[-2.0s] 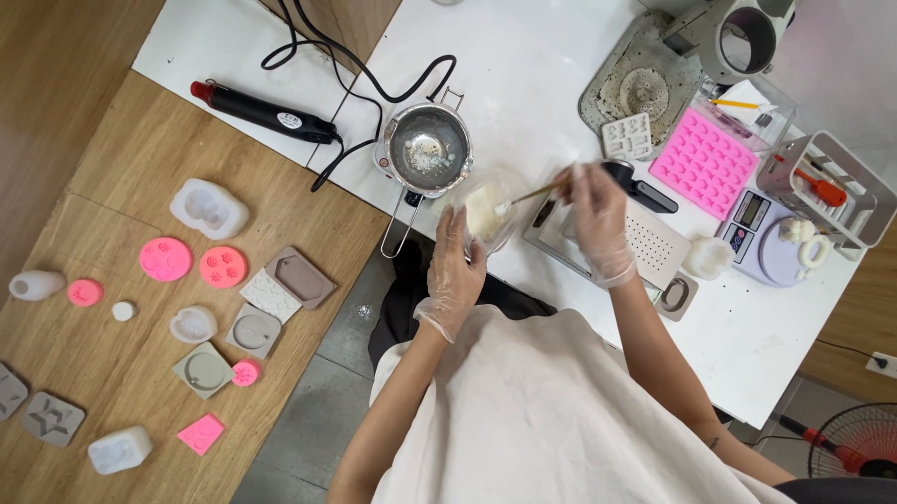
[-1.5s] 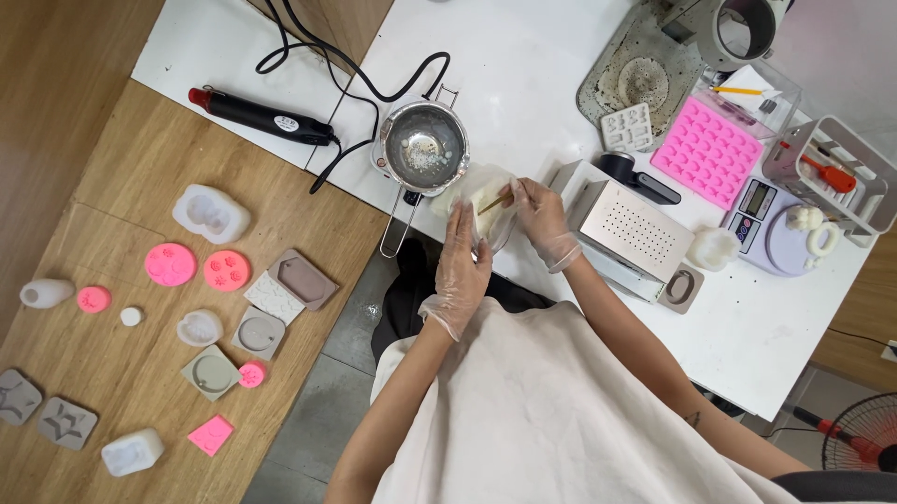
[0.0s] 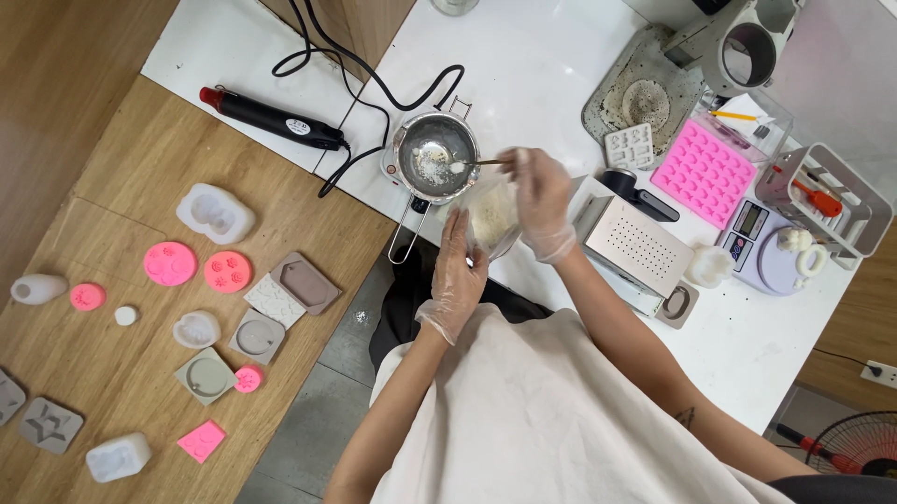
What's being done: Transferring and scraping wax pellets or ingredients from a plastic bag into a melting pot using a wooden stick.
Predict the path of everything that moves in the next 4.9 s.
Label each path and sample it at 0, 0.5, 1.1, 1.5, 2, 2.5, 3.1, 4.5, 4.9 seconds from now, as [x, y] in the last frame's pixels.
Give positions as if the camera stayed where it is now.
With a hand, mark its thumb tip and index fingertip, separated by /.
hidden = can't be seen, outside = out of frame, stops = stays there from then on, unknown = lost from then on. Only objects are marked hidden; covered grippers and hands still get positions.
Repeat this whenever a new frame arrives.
long gold spoon: [488, 162] [516, 206] [501, 207] [519, 190] [458, 165] [474, 170] [491, 157] stops
left hand: [473, 252]/[465, 208] [473, 248]/[463, 205] [474, 249]/[465, 206] [471, 248]/[463, 205] [472, 251]/[465, 208] [469, 253]/[461, 211] [429, 227]/[401, 203] [426, 217]/[424, 241] [424, 217]/[422, 241]
right hand: [518, 150]/[500, 161] [540, 192]/[528, 202] [531, 178]/[512, 192] [564, 154]/[542, 170] [465, 157]/[461, 149] [484, 169]/[477, 163] [511, 155]/[508, 151] [521, 160]/[506, 155] [521, 173]/[513, 164]

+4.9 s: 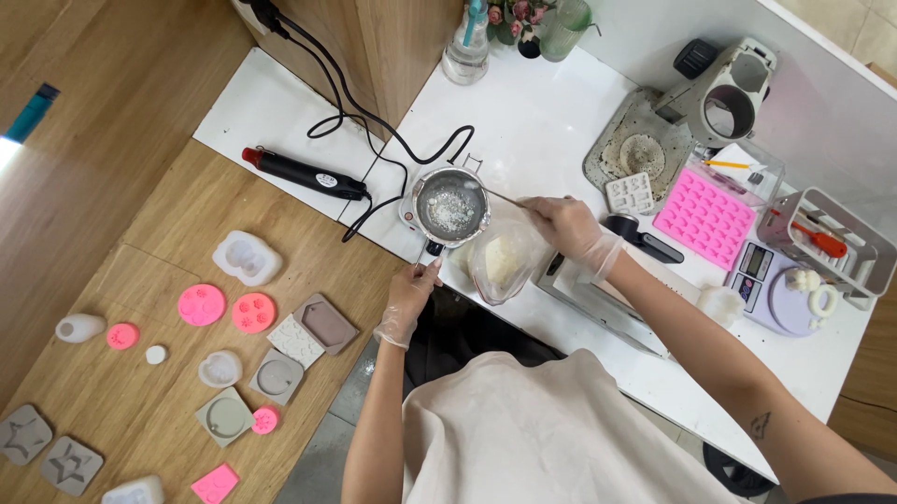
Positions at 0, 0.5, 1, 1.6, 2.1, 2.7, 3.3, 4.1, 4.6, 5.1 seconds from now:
long gold spoon: [505, 199] [539, 244] [519, 253] [511, 244] [513, 251] [526, 232] [470, 217] [507, 256] [519, 257] [529, 246]
left hand: [436, 258]/[435, 281] [436, 256]/[433, 277] [431, 256]/[422, 264] [494, 285]/[485, 272] [487, 287]/[480, 255] [475, 287]/[469, 254] [482, 291]/[477, 255] [482, 292]/[477, 256] [478, 292]/[475, 257] [475, 290]/[474, 255]
right hand: [529, 214]/[520, 206] [573, 256]/[571, 248] [521, 256]/[522, 250] [527, 244]/[522, 243] [537, 225]/[524, 234] [567, 194]/[550, 209] [479, 209]/[476, 211] [524, 246]/[520, 249] [550, 229]/[536, 241] [568, 210]/[553, 224]

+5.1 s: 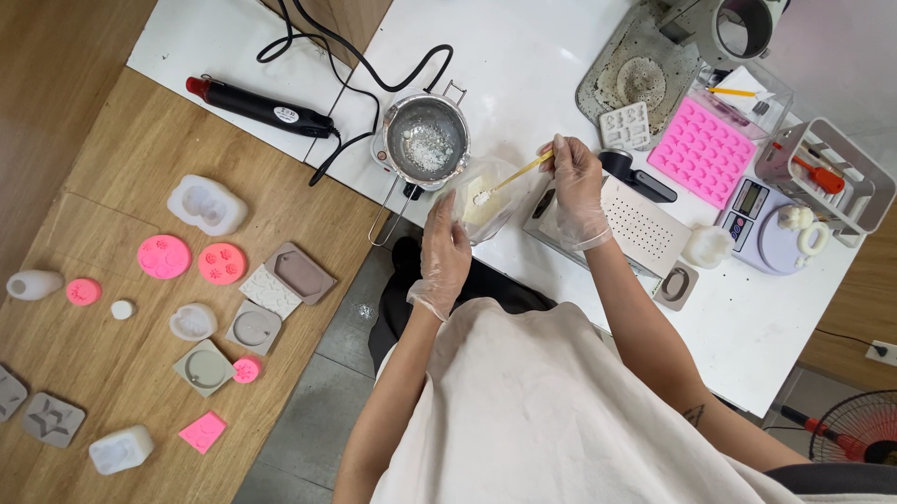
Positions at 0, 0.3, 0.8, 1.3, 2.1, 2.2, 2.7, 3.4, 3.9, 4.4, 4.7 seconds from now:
long gold spoon: [514, 176] [505, 143] [459, 132] [524, 173] [504, 187] [514, 181] [521, 161] [469, 125] [498, 181] [482, 187] [492, 186]
right hand: [557, 135]/[541, 152] [553, 103]/[536, 117] [471, 130]/[472, 128] [572, 148]/[554, 158] [541, 157]/[524, 170] [555, 152]/[537, 165] [570, 126]/[551, 142] [489, 123]/[482, 122] [509, 184]/[509, 185] [500, 170]/[494, 173] [515, 159]/[504, 172]

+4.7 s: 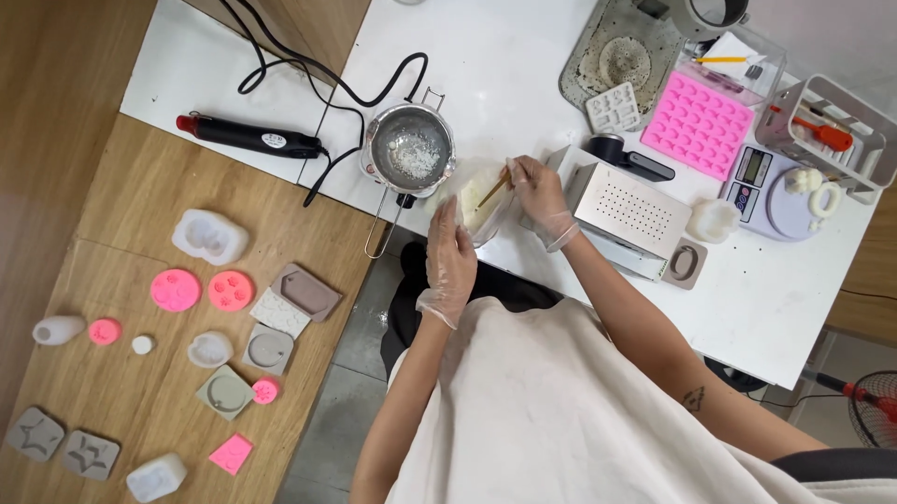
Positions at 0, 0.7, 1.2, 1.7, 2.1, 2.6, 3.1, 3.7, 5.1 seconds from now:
long gold spoon: [492, 190] [514, 176] [463, 123] [486, 141] [502, 194] [489, 185] [509, 172] [519, 157] [508, 189]
left hand: [460, 227]/[454, 194] [462, 227]/[456, 195] [466, 238]/[460, 199] [468, 229]/[463, 195] [467, 229]/[460, 194] [469, 228]/[463, 191] [462, 220]/[456, 184] [463, 219]/[458, 182] [480, 227]/[472, 188]
right hand: [512, 161]/[503, 175] [548, 126]/[535, 146] [483, 100]/[474, 104] [524, 119]/[509, 128] [522, 188]/[520, 189] [506, 163]/[496, 175] [543, 139]/[528, 157] [562, 118]/[544, 138] [524, 178]/[524, 181]

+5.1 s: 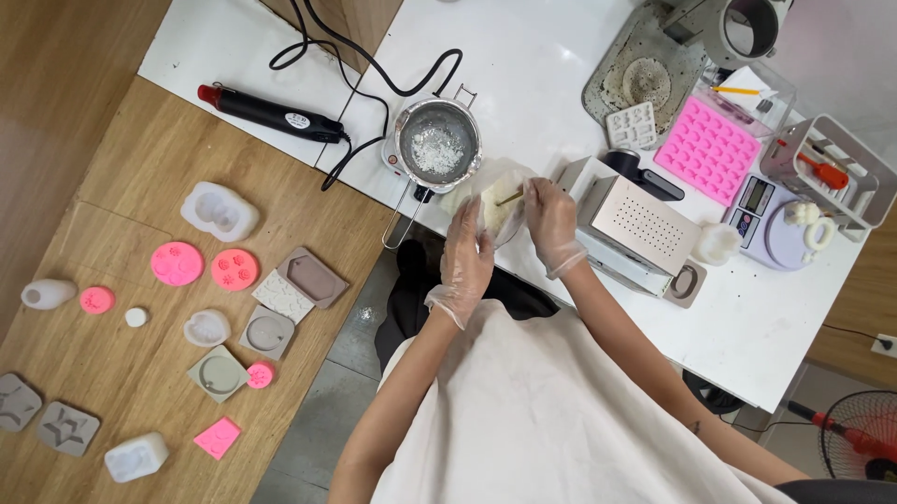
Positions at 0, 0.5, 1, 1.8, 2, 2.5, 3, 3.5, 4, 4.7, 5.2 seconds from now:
long gold spoon: [510, 197] [508, 193] [513, 184] [444, 132] [462, 127] [502, 156] [474, 139] [472, 132] [517, 178] [488, 190] [509, 181]
clear plastic bag of wax pellets: [496, 200] [487, 201] [483, 205] [476, 209] [480, 202] [485, 202] [483, 209] [482, 208] [481, 203] [468, 196] [477, 198]
left hand: [483, 233]/[477, 193] [477, 235]/[471, 195] [461, 231]/[452, 193] [465, 230]/[456, 190] [466, 231]/[455, 192] [467, 231]/[457, 193] [464, 237]/[455, 198] [464, 237]/[455, 198] [462, 233]/[452, 195] [459, 232]/[449, 193] [452, 228]/[444, 189]
right hand: [526, 186]/[525, 190] [540, 173]/[523, 185] [557, 153]/[542, 170] [454, 130]/[454, 128] [488, 115]/[480, 117] [554, 138]/[540, 145] [497, 140]/[491, 134] [498, 132]/[492, 125] [539, 164]/[532, 162] [510, 168]/[498, 180] [547, 146]/[533, 159]

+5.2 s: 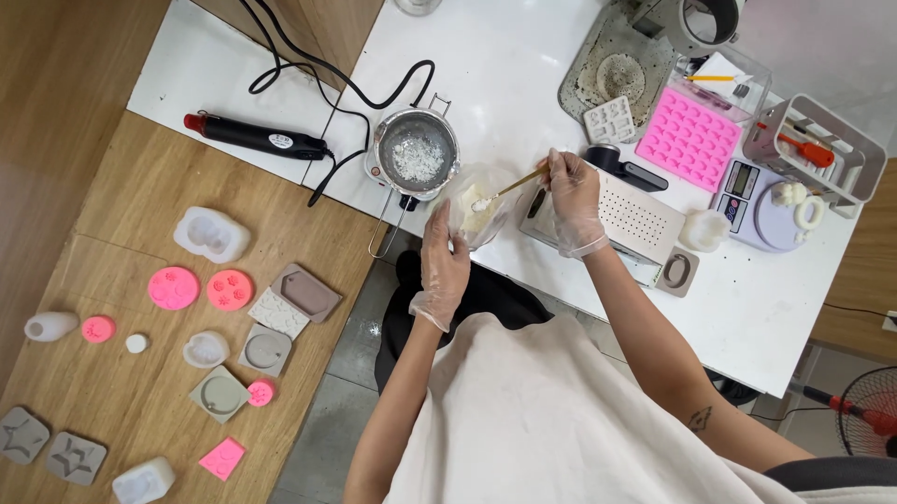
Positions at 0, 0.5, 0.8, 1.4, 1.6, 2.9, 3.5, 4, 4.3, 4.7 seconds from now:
long gold spoon: [513, 186] [478, 128] [457, 135] [511, 192] [494, 193] [467, 120] [519, 167] [486, 195] [485, 195] [509, 188]
right hand: [551, 150]/[537, 164] [520, 95]/[506, 107] [465, 141]/[461, 135] [532, 176]/[533, 180] [511, 186]/[509, 184] [498, 106]/[490, 108] [559, 145]/[547, 150] [502, 184]/[497, 187] [506, 177]/[496, 186] [550, 167]/[535, 179]

